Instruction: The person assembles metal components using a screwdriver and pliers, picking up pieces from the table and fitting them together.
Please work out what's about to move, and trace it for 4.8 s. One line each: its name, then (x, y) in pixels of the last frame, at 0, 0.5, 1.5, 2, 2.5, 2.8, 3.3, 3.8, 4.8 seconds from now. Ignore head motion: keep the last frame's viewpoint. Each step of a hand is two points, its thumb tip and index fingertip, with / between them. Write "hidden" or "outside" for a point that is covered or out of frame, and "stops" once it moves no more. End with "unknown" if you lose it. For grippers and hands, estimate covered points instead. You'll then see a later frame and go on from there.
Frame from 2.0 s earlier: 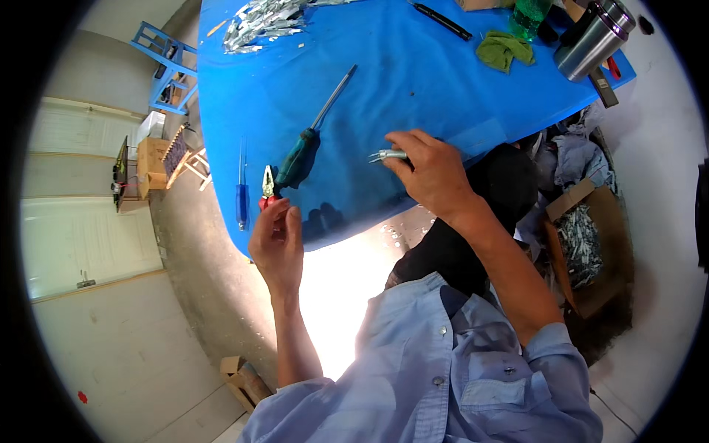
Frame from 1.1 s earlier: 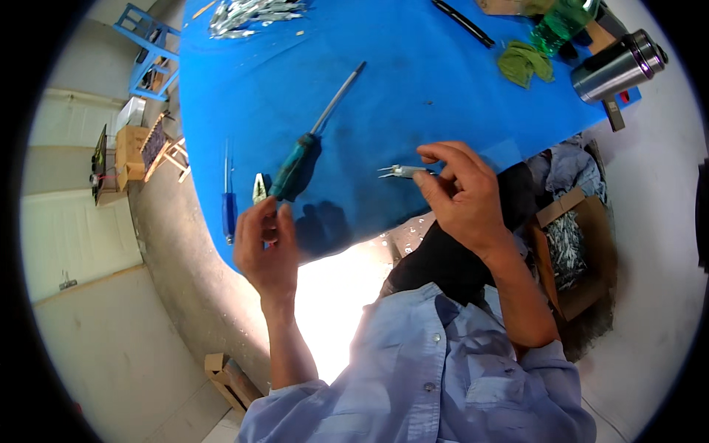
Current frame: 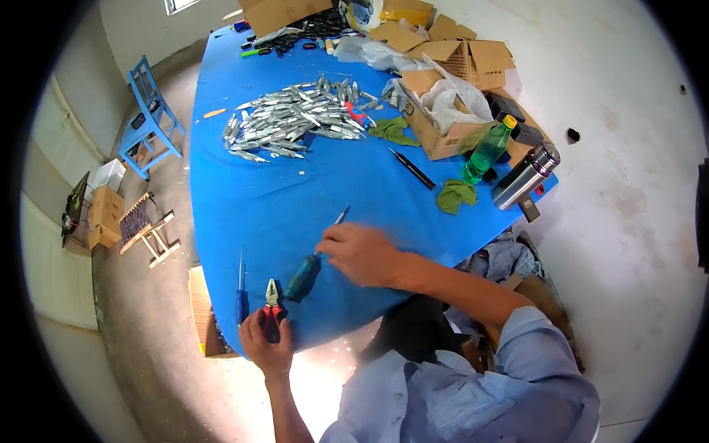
teal-handled large screwdriver: (312, 261) (302, 264) (434, 243) (408, 257) (402, 265) (401, 264) (397, 258) (395, 250) (364, 237)
left hand: (280, 321)/(264, 313) (279, 312)/(273, 313) (293, 319)/(285, 309) (355, 296)/(350, 289) (356, 295)/(350, 288) (356, 294)/(350, 289) (357, 296)/(351, 288) (366, 288)/(364, 279) (362, 284)/(365, 282)
right hand: (335, 261)/(322, 250) (316, 260)/(301, 256) (416, 258)/(422, 233) (397, 273)/(398, 247) (391, 278)/(396, 256) (391, 276)/(395, 257) (389, 273)/(384, 257) (385, 265)/(383, 243) (361, 261)/(359, 244)

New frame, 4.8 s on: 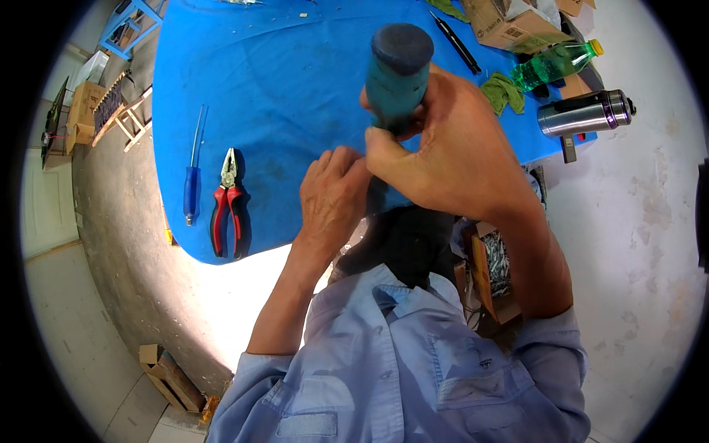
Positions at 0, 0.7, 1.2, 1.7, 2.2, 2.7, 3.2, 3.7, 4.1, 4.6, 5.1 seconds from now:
teal-handled large screwdriver: (394, 97) (397, 86) (391, 91) (463, 80) (562, 187) (546, 201) (518, 183) (511, 184) (505, 191) (377, 202) (299, 200)
small silver pronged metal component: hidden (380, 169) (407, 176) (454, 188) (432, 160) (422, 158) (434, 162) (437, 164) (453, 167) (410, 157) (387, 152)
left hand: (363, 171)/(368, 169) (365, 171)/(371, 168) (391, 112)/(385, 33) (420, 114)/(414, 61) (413, 176)/(414, 155) (372, 161)/(372, 147) (372, 158)/(369, 151) (370, 154)/(365, 148) (366, 152)/(361, 137) (391, 223)/(374, 177) (326, 203)/(306, 177)
right hand: (378, 136)/(380, 107) (377, 122)/(387, 95) (376, 144)/(400, 118) (431, 106)/(444, 92) (556, 174)/(558, 165) (527, 191)/(534, 181) (491, 180)/(510, 165) (484, 182)/(501, 166) (476, 189)/(497, 174) (386, 238)/(398, 174) (394, 158)/(385, 141)

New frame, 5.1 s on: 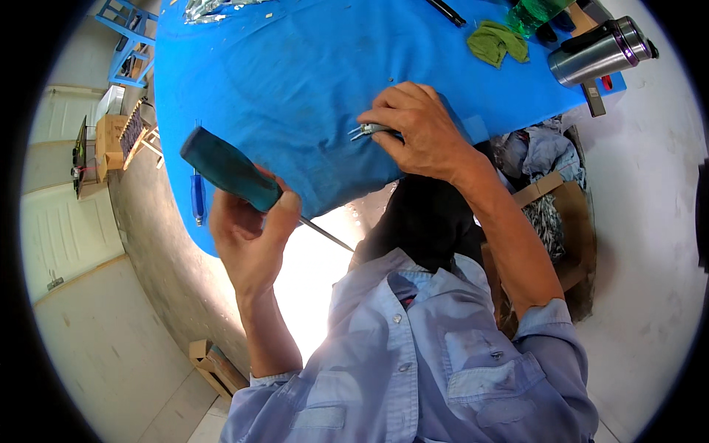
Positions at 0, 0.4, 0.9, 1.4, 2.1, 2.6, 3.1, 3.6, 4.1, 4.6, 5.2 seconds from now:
teal-handled large screwdriver: (261, 193) (305, 170) (312, 172) (307, 172) (190, 200) (223, 173) (241, 170) (293, 184) (285, 160) (285, 146) (306, 113)
small silver pronged metal component: (371, 128) (369, 151) (371, 172) (371, 163) (374, 159) (375, 159) (376, 158) (375, 160) (366, 160) stops
left hand: (287, 191)/(268, 170) (331, 162)/(320, 157) (343, 172)/(330, 170) (333, 168)/(326, 164) (213, 178)/(207, 150) (240, 141)/(259, 140) (271, 122)/(277, 134) (338, 129)/(325, 136) (334, 118)/(323, 120) (354, 138)/(323, 121) (215, 195)/(196, 194)
right hand: (380, 133)/(366, 117) (373, 166)/(368, 147) (377, 182)/(367, 162) (377, 173)/(370, 157) (380, 168)/(377, 157) (378, 167)/(377, 157) (377, 167)/(375, 157) (374, 165)/(375, 157) (374, 158)/(373, 137) (249, 198)/(271, 143) (241, 128)/(274, 111)

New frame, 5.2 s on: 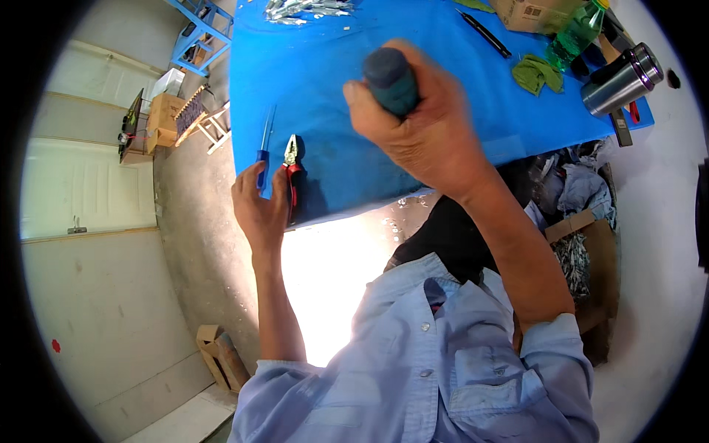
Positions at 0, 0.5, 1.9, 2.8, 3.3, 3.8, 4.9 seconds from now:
teal-handled large screwdriver: (397, 93) (407, 83) (407, 86) (395, 91) (423, 84) (455, 89) (453, 108)
red and black pliers: (290, 171) (291, 174) (317, 78) hidden (277, 100) (311, 136) (343, 63)
left hand: (280, 169)/(262, 164) (299, 191)/(276, 183) (304, 119)/(288, 55) unknown
right hand: (347, 93)/(374, 87) (356, 88)/(382, 82) (363, 85)/(377, 73) (353, 92)/(378, 91) (378, 82)/(403, 80) (407, 78)/(430, 83) (419, 89)/(444, 95)

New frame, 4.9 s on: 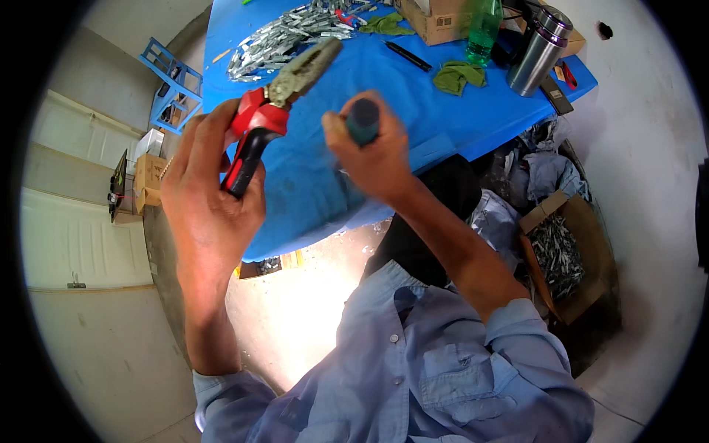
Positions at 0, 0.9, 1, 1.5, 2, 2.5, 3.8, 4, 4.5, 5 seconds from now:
teal-handled large screwdriver: (362, 126) (424, 115) (421, 118) (413, 98) stops
red and black pliers: (263, 114) (285, 191) (285, 191) (282, 194) (282, 194) (282, 194) (277, 192) (276, 193) (300, 219) (357, 251)
small silver pronged metal component: (360, 176) (360, 176) (360, 176) (360, 176) (408, 168) (382, 203) (395, 205) (393, 204) (394, 204) (395, 210)
thin blue-handled screwdriver: (235, 178) (235, 178) (235, 178) (235, 178) (237, 192) (236, 195) (267, 188) stops
left hand: (247, 154)/(243, 107) (292, 205)/(274, 190) (291, 207)/(274, 193) (267, 209)/(256, 202) (240, 210)/(226, 207) (231, 206)/(229, 209) (285, 208)/(265, 195) (283, 209)/(265, 199) (292, 222)/(309, 219) (371, 278)/(376, 262)
right hand: (324, 119)/(345, 118) (464, 96)/(448, 106) (448, 103)/(440, 113) (382, 168)/(388, 161) (407, 179)/(404, 175) (386, 213)/(377, 205) (393, 214)/(385, 203) (392, 213)/(384, 202) (390, 216)/(384, 202) (390, 218)/(391, 201)

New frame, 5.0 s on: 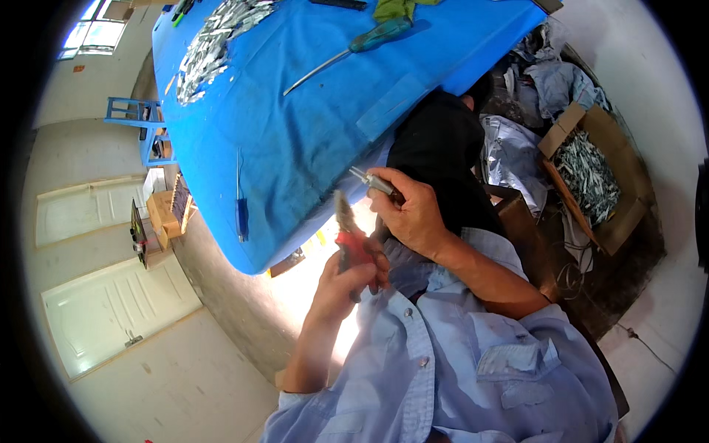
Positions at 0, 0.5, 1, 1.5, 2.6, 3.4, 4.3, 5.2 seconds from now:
red and black pliers: (350, 238) (342, 234) (343, 234) (340, 231) (345, 236) (345, 241) (372, 241) (350, 242)
small silver pronged metal component: (377, 184) (376, 189) (375, 194) (372, 200) (376, 200) (381, 192) (380, 199) (386, 187)
left hand: (367, 270)/(373, 246) (352, 246)/(344, 234) (348, 244)/(333, 221) (346, 245)/(324, 217) (350, 241)/(344, 233) (363, 247)/(359, 239) (381, 253)/(376, 243) (366, 263)/(360, 232)
right hand: (375, 193)/(371, 174) (374, 197)/(372, 183) (374, 199)/(372, 184) (373, 205)/(371, 189) (372, 209)/(368, 197) (378, 204)/(370, 186) (374, 210)/(366, 197) (379, 199)/(373, 182)

